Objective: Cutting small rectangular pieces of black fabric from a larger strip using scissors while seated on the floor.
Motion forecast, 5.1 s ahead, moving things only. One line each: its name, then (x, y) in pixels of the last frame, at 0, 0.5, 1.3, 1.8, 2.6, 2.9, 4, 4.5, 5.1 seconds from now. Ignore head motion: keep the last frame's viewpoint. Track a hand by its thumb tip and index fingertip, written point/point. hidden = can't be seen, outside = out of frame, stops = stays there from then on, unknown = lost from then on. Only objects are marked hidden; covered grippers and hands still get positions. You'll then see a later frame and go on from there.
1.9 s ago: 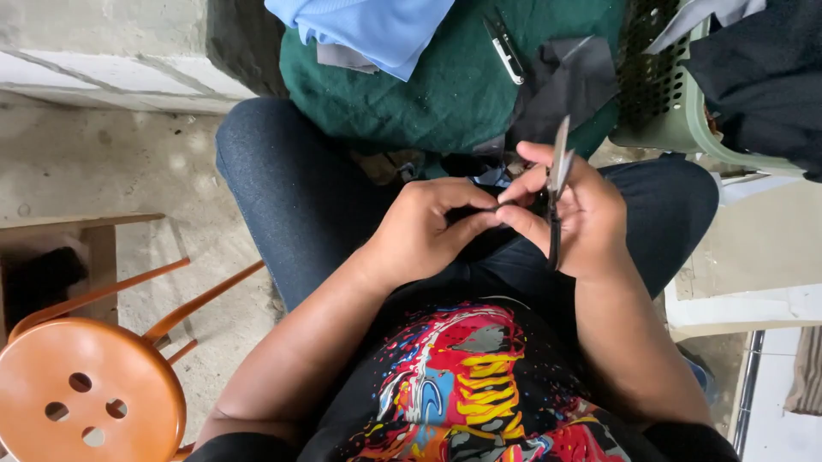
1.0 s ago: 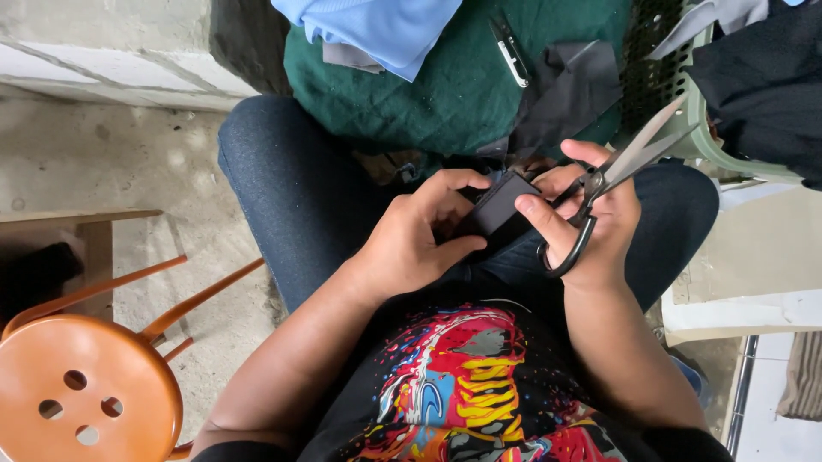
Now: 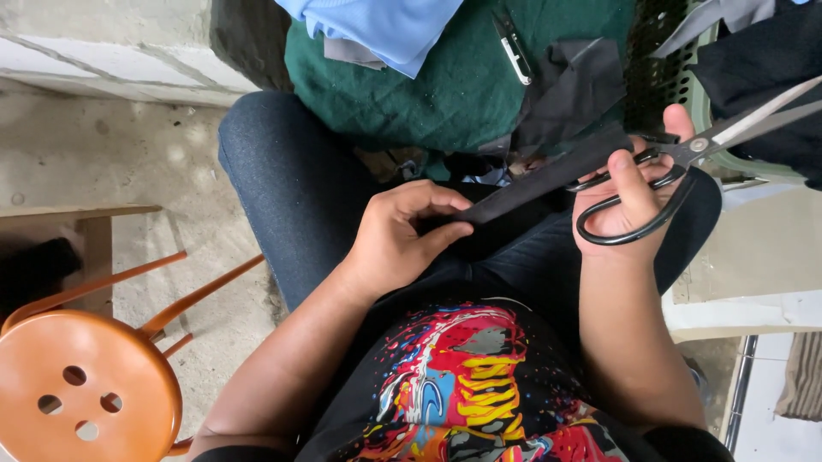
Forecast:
large black-handled scissors: (695, 148) (693, 154) (551, 202) (556, 212) (552, 184) (552, 184) (537, 189) (562, 179) (538, 194)
black fabric strip: (542, 181) (522, 179) (482, 198) (481, 209) (471, 200) (473, 196) (468, 208) (472, 210) (473, 212)
left hand: (462, 232)/(464, 213) (431, 214)/(433, 193) (485, 213)/(491, 165) (474, 208)/(475, 202) (466, 211)/(467, 176) (458, 205)/(468, 209) (462, 207)/(462, 219) (442, 211)/(453, 203) (474, 223)/(489, 206)
right hand: (619, 165)/(672, 113) (610, 167)/(669, 121) (492, 210)/(529, 170) (491, 212)/(532, 169) (488, 206)/(526, 163) (488, 206)/(524, 164) (481, 217)/(510, 168) (500, 208)/(531, 157) (487, 221)/(510, 170)

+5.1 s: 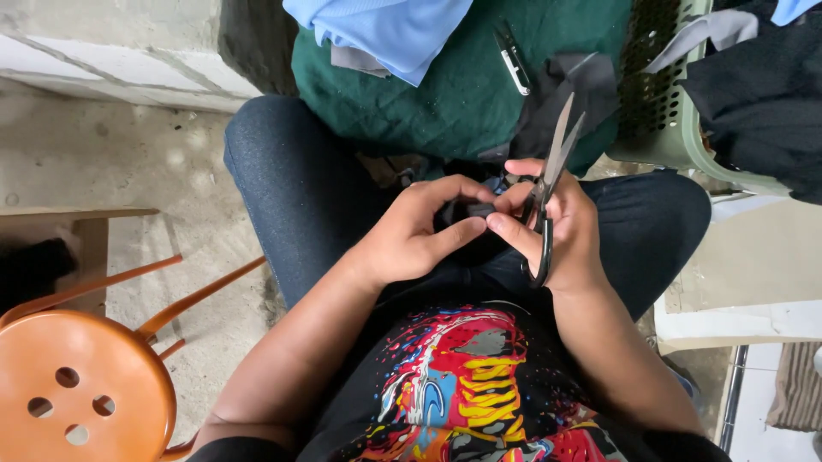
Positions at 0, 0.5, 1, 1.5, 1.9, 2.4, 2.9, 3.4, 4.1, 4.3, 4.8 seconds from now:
large black-handled scissors: (543, 193) (543, 189) (567, 173) (540, 187) (563, 183) (576, 179) (580, 173) (566, 171) (545, 182) (556, 186) (572, 180)
black fabric strip: (478, 210) (477, 208) (478, 213) (478, 215) (484, 224) (485, 232) (486, 238) (489, 223) (489, 218) (491, 224) (502, 221)
left hand: (480, 221)/(495, 204) (476, 221)/(477, 231) (467, 217)/(472, 222) (472, 219)/(475, 225) (472, 224)/(475, 230) (474, 233)/(476, 230) (476, 242)/(475, 234) (471, 221)/(477, 219) (449, 180)/(455, 178) (416, 167)/(421, 167) (413, 176)/(411, 130)
right hand: (491, 220)/(515, 168) (493, 215)/(517, 166) (508, 202)/(539, 153) (490, 222)/(512, 163) (504, 212)/(530, 160) (518, 202)/(546, 171) (521, 192)/(550, 161) (509, 199)/(536, 149) (500, 220)/(518, 168) (509, 225)/(523, 170) (526, 221)/(540, 166)

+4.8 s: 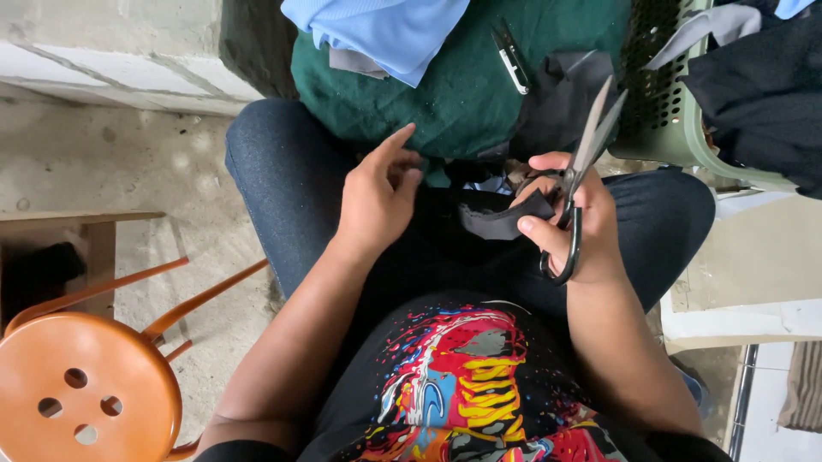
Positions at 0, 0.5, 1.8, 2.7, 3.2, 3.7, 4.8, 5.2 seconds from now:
large black-handled scissors: (572, 180) (572, 182) (626, 167) (631, 163) (623, 162) (636, 160) stops
black fabric strip: (501, 221) (497, 229) (528, 207) (519, 216) (515, 205) (524, 203) (516, 187) (508, 182)
left hand: (412, 176)/(410, 131) (480, 250)/(481, 242) (420, 198)/(455, 156) (469, 247)/(467, 236) (452, 208)/(458, 195) (457, 226)/(458, 205) (433, 186)/(432, 176) (433, 188)/(427, 182)
right hand: (525, 221)/(539, 166) (523, 220)/(539, 165) (559, 205)/(592, 147) (561, 198)/(599, 144) (557, 200)/(594, 144) (567, 192)/(607, 140) (569, 191)/(612, 138) (570, 187)/(620, 143)

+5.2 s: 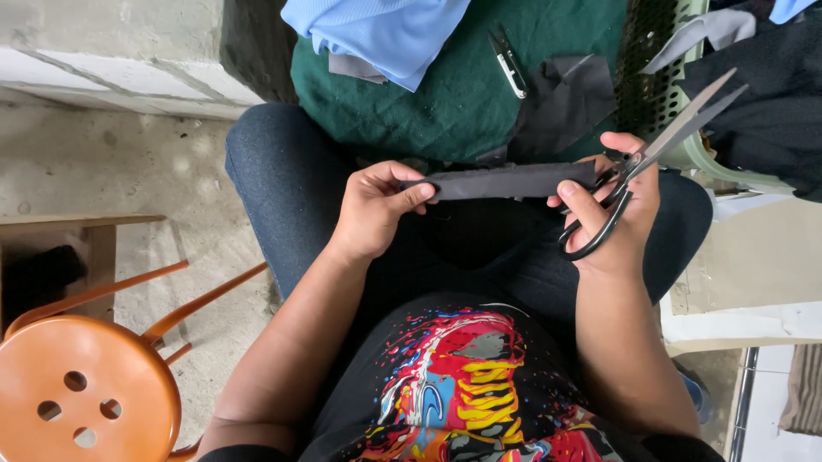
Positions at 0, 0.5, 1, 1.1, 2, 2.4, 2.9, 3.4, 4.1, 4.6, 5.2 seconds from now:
large black-handled scissors: (636, 162) (635, 165) (638, 164) (639, 163) (635, 160) (633, 160) (633, 162) (645, 156) (619, 156) (612, 156) (604, 158)
black fabric strip: (503, 182) (502, 175) (504, 175) (506, 175) (520, 182) (514, 183) (522, 187) (527, 195) (519, 200) (513, 205) (509, 203)
left hand: (430, 189)/(423, 183) (429, 183)/(420, 177) (421, 177)/(415, 171) (424, 177)/(420, 170) (445, 210)/(439, 194) (448, 203)/(442, 183) (451, 213)/(452, 196) (460, 242)/(472, 223) (472, 269)/(483, 255) (468, 276)/(492, 246) (469, 262)/(491, 233)
right hand: (565, 187)/(614, 143) (557, 180)/(612, 148) (566, 178)/(618, 146) (566, 178)/(618, 147) (572, 176)/(622, 144) (569, 177)/(619, 144) (570, 175)/(621, 142) (581, 163)/(634, 136) (555, 172)/(605, 139) (548, 177)/(595, 141) (538, 182)/(586, 145)

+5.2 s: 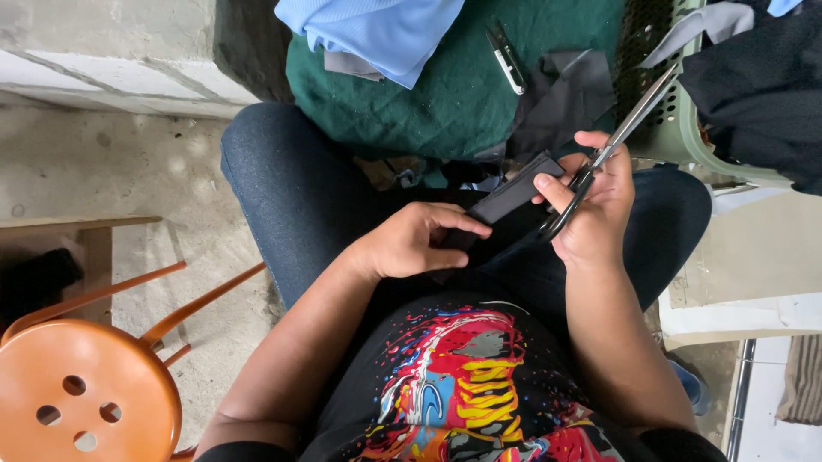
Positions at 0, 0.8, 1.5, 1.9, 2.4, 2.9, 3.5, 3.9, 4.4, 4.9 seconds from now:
large black-handled scissors: (601, 155) (559, 172) (548, 187) (548, 186) (510, 211) (497, 235) (491, 228) stops
black fabric strip: (506, 201) (497, 200) (479, 199) (475, 203) (460, 196) (459, 194) (459, 192) (454, 192) stops
left hand: (467, 262)/(488, 232) (481, 235)/(474, 171) (480, 213)/(485, 217) (471, 208)/(478, 221) (454, 199)/(463, 210) (455, 198)/(458, 202) stops
right hand: (536, 181)/(583, 143) (503, 201)/(541, 159) (487, 210)/(526, 166) (491, 212)/(525, 165) (495, 235)/(488, 204) (483, 276)/(482, 208) (475, 270)/(474, 213) (474, 263)/(473, 214) stops

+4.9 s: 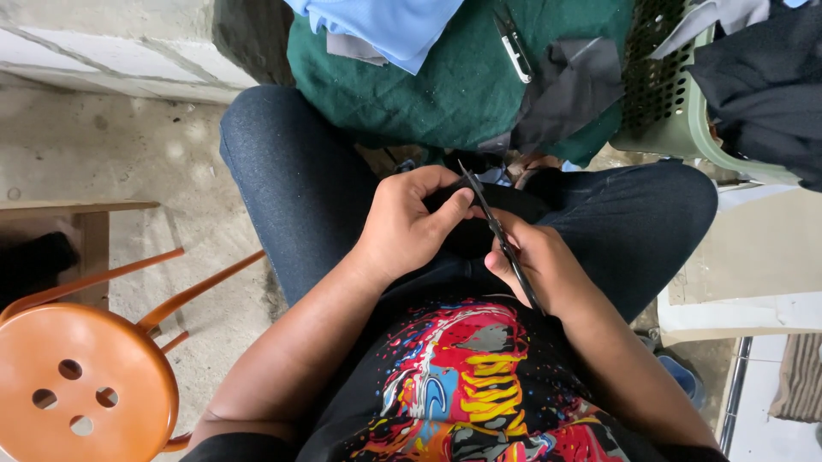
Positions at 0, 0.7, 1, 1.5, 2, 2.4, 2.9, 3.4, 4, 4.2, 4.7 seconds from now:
large black-handled scissors: (496, 225) (495, 225) (493, 225) (491, 225) (491, 225) (491, 225) (491, 227) (491, 228) (499, 230) (499, 230) (542, 216)
black fabric strip: (460, 190) (460, 190) (459, 191) (459, 191) (462, 195) (461, 195) (461, 196) (462, 197) (465, 198) (465, 199) (479, 212)
left hand: (463, 194)/(468, 199) (461, 194)/(468, 201) (460, 193)/(467, 200) (459, 192)/(466, 202) (453, 186)/(463, 202) (451, 187)/(463, 201) (452, 187)/(464, 201) (450, 187)/(463, 201) (456, 189)/(469, 204) (456, 189)/(469, 204) (474, 204)/(490, 214)
right hand: (480, 258)/(475, 214) (480, 256)/(473, 217) (478, 259)/(471, 215) (476, 262)/(472, 213) (475, 263)/(471, 214) (475, 262)/(471, 215) (475, 260)/(474, 229) (473, 258)/(476, 242) (491, 287)/(479, 233) (493, 289)/(480, 233) (495, 241)/(514, 191)

